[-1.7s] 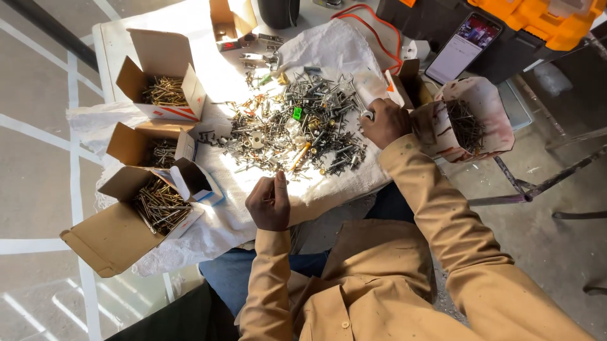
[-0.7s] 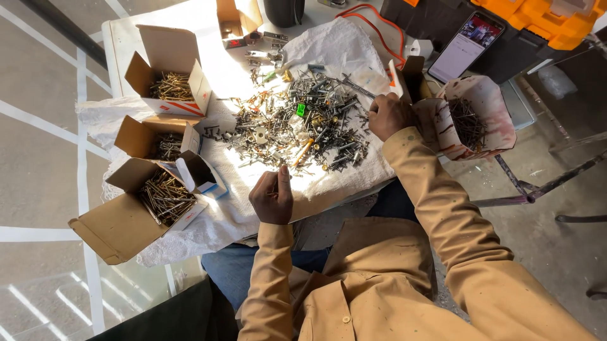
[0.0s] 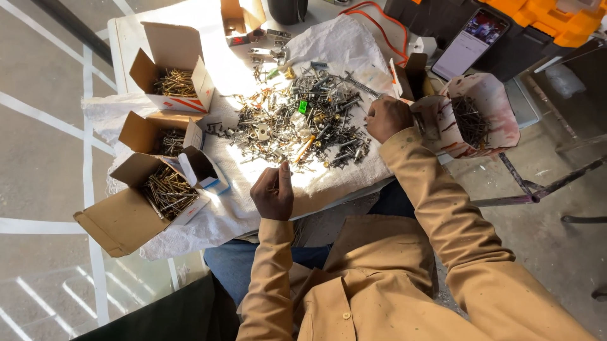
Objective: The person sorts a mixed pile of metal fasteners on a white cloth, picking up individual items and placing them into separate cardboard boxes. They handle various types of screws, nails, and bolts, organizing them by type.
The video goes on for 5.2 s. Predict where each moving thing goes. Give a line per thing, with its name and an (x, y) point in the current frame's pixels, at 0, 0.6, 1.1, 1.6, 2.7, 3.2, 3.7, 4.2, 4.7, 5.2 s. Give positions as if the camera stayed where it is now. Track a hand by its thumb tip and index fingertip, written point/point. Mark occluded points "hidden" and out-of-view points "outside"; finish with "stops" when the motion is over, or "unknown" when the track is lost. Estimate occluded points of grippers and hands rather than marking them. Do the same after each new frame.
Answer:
small bunch of nails: hidden (319, 163) (316, 173) (299, 165) (310, 154) (303, 159) (305, 159) (306, 157) (318, 157) (318, 156)
left hand: (282, 164)/(289, 177) (319, 166)/(315, 157) (315, 175)/(316, 168) (292, 167)/(298, 163) (309, 155)/(307, 149) (296, 154)/(302, 147) (293, 155)/(302, 145) (310, 160)/(305, 144) (317, 163)/(313, 148) (303, 158)/(303, 151)
right hand: (370, 120)/(372, 119) (325, 166)/(324, 163) (317, 176)/(319, 172) (338, 126)/(344, 114) (318, 154)/(316, 152) (360, 113)/(362, 110) (361, 105)/(363, 105) (327, 135)/(329, 132) (321, 159)/(323, 153) (328, 156)/(320, 149)

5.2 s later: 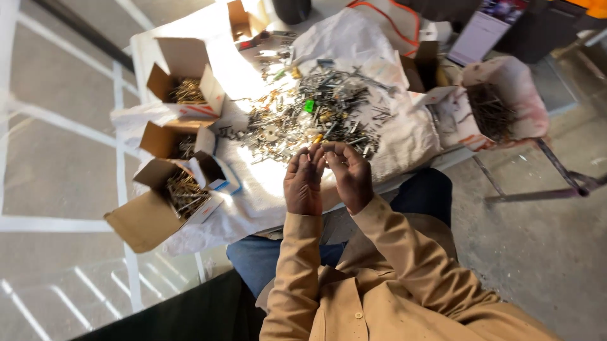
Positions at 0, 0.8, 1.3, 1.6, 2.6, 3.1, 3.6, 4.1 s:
single thin nail: hidden hidden hidden hidden hidden (272, 218) (229, 224) (148, 220)
left hand: (306, 156)/(307, 149) (333, 169)/(328, 166) (324, 193)/(319, 179) (306, 209)/(303, 205) (293, 221)/(290, 208) (276, 223)/(275, 214) (232, 230)/(225, 225) (156, 220)/(145, 210)
right hand: (327, 154)/(319, 147) (302, 189)/(300, 187) (336, 178)/(333, 183) (409, 129)/(397, 131) (374, 125)/(373, 126) (365, 130)/(368, 136) stops

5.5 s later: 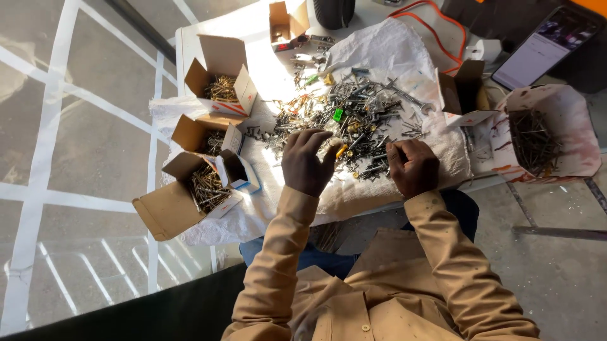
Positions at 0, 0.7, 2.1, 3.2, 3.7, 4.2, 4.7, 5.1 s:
white and orange cardboard box of dark nails: (464, 96) (464, 96) (464, 96) (434, 110) (269, 42) (225, 40) (229, 43) (229, 43)
left hand: (338, 147)/(335, 137) (362, 167)/(366, 163) (344, 208)/(348, 204) (321, 205)/(322, 201) (304, 185)/(299, 206) (302, 183)/(298, 200) (308, 182)/(304, 203) (309, 186)/(306, 207)
right hand: (388, 145)/(393, 151) (394, 149)/(395, 150) (395, 146)/(403, 135) (440, 138)/(435, 132) (287, 66)/(284, 65) (237, 42)/(229, 42) (469, 156)/(485, 148) (496, 172)/(542, 171)

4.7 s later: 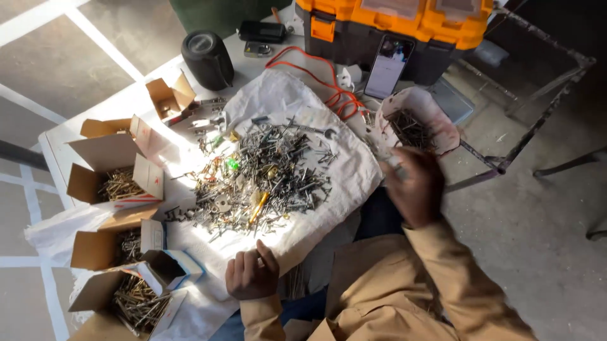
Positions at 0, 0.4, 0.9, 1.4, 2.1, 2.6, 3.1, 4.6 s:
red-stained white plastic tub of nails: (415, 126) (415, 126) (416, 133) (420, 135) (397, 119) (112, 71) (87, 87) (96, 110)
right hand: (380, 164)/(388, 154) (403, 166)/(432, 154) (408, 168)/(433, 165) (444, 151)/(465, 148) (410, 156)/(402, 123) (133, 66)/(144, 65) (116, 72)/(109, 70) (184, 141)/(180, 122)

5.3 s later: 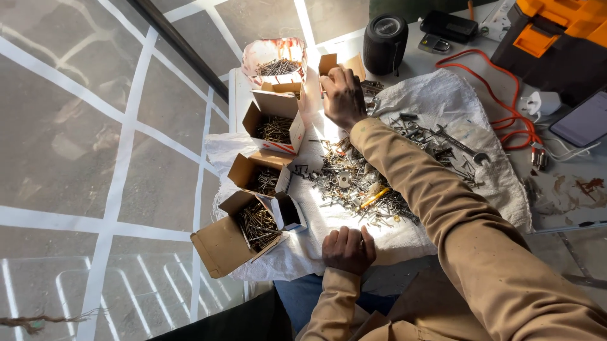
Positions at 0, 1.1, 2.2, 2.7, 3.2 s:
white and orange cardboard box of dark nails: (283, 90) (309, 93) (376, 211) (388, 220) (370, 167)
small open cardboard box with red and black label: (340, 71) (336, 86) stops
right hand: (327, 95)/(324, 87) (320, 108)/(321, 111) (394, 219)/(394, 207) (416, 219)/(405, 216) (372, 183)/(379, 171)

